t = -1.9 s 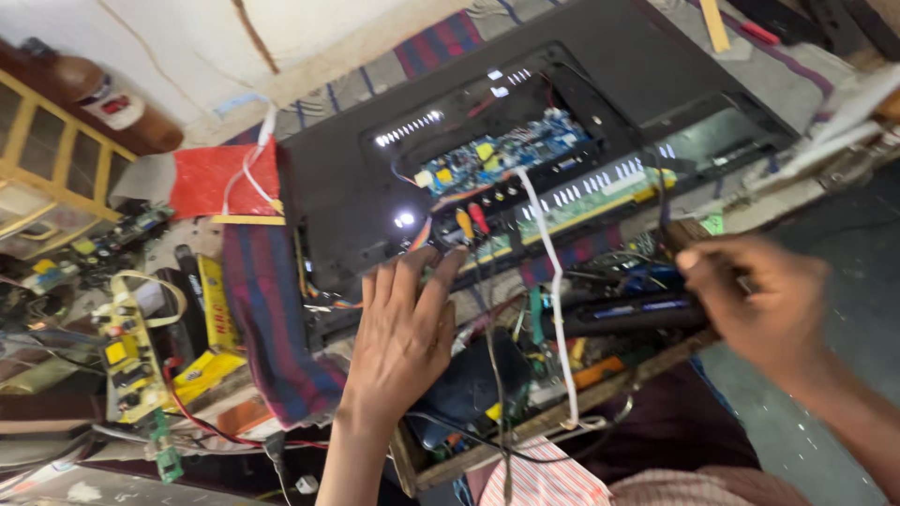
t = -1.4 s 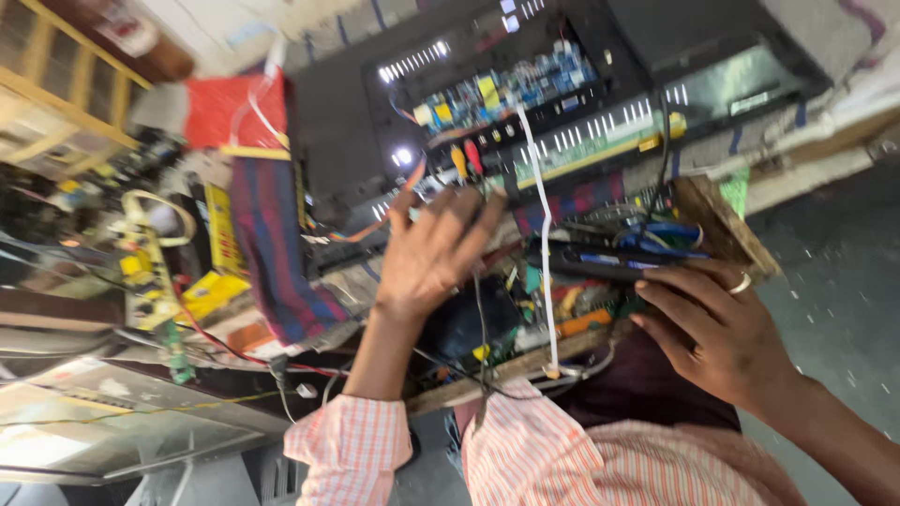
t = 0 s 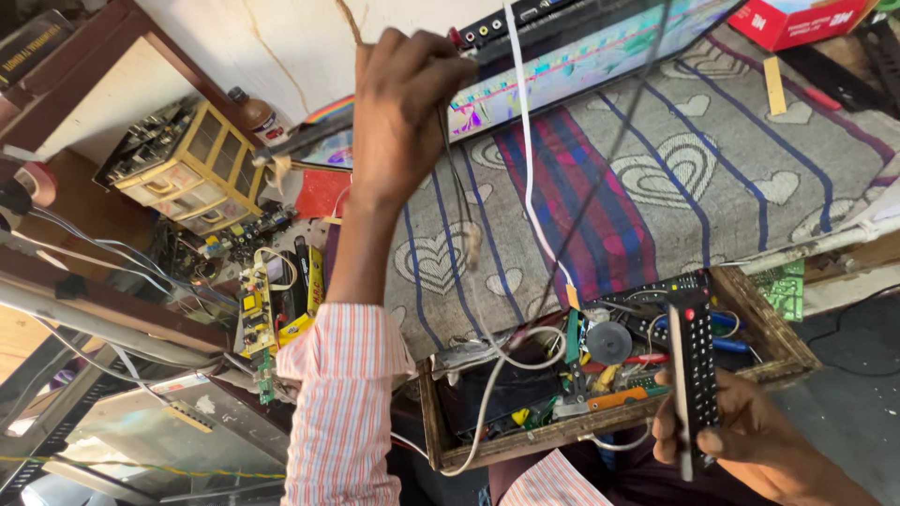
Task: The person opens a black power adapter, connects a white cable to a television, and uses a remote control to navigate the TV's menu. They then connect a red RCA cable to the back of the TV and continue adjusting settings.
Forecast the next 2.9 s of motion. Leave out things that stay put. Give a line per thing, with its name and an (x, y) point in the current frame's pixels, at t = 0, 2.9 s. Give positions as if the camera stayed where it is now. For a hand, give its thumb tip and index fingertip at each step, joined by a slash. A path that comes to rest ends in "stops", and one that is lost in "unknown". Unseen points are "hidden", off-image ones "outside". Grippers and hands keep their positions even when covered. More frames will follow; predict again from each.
black flat-screen television: (541, 63) (513, 14)
black remote control: (693, 382) (630, 335)
left hand: (457, 80)/(469, 65) (385, 9)/outside
right hand: (708, 438)/(666, 382) (623, 306)/(597, 279)

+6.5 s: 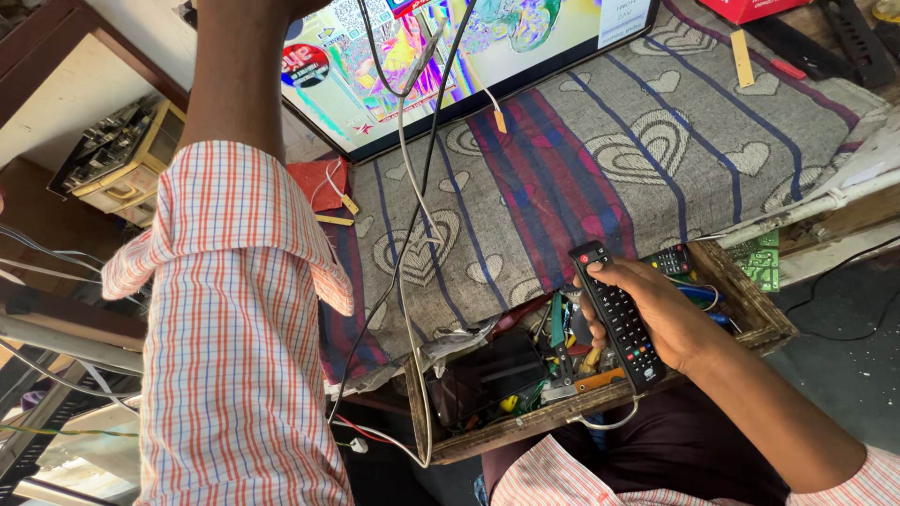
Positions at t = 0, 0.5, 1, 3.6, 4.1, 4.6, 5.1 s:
black flat-screen television: hidden hidden (443, 12) hidden hidden (439, 29) (437, 21)
black remote control: (616, 315) (612, 317) (617, 324) (587, 298) (573, 280) (574, 288) (571, 292)
right hand: (597, 268)/(584, 289) (603, 265)/(576, 286) (598, 274)/(583, 292) (596, 333)/(578, 261) (583, 304)/(557, 241) stops

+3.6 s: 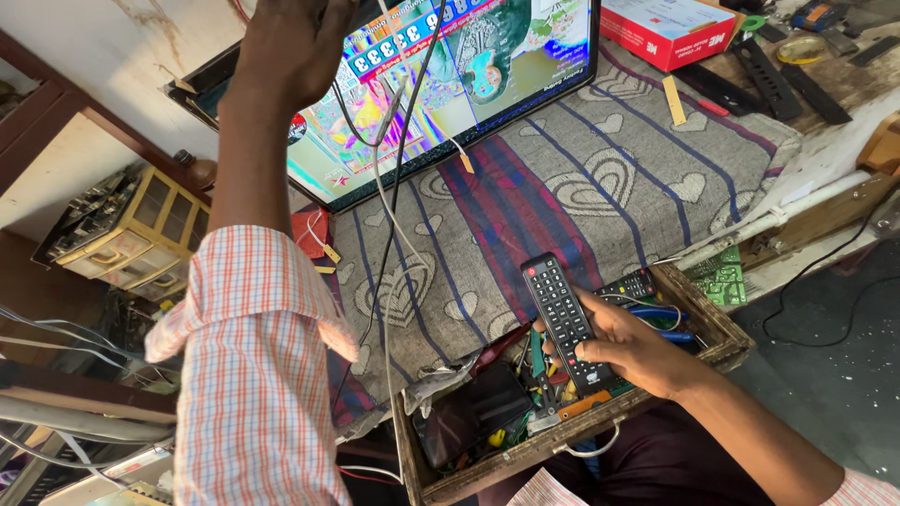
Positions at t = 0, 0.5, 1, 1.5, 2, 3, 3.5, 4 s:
black remote control: (565, 320) (550, 305) (551, 312) (549, 316) (551, 321) (551, 321) (552, 305) (557, 316)
right hand: (576, 354)/(553, 285) (561, 327)/(532, 267) (559, 336)/(539, 268) (561, 333)/(536, 269) (562, 338)/(535, 275) (560, 350)/(539, 273) (562, 334)/(537, 267) (556, 329)/(535, 278)

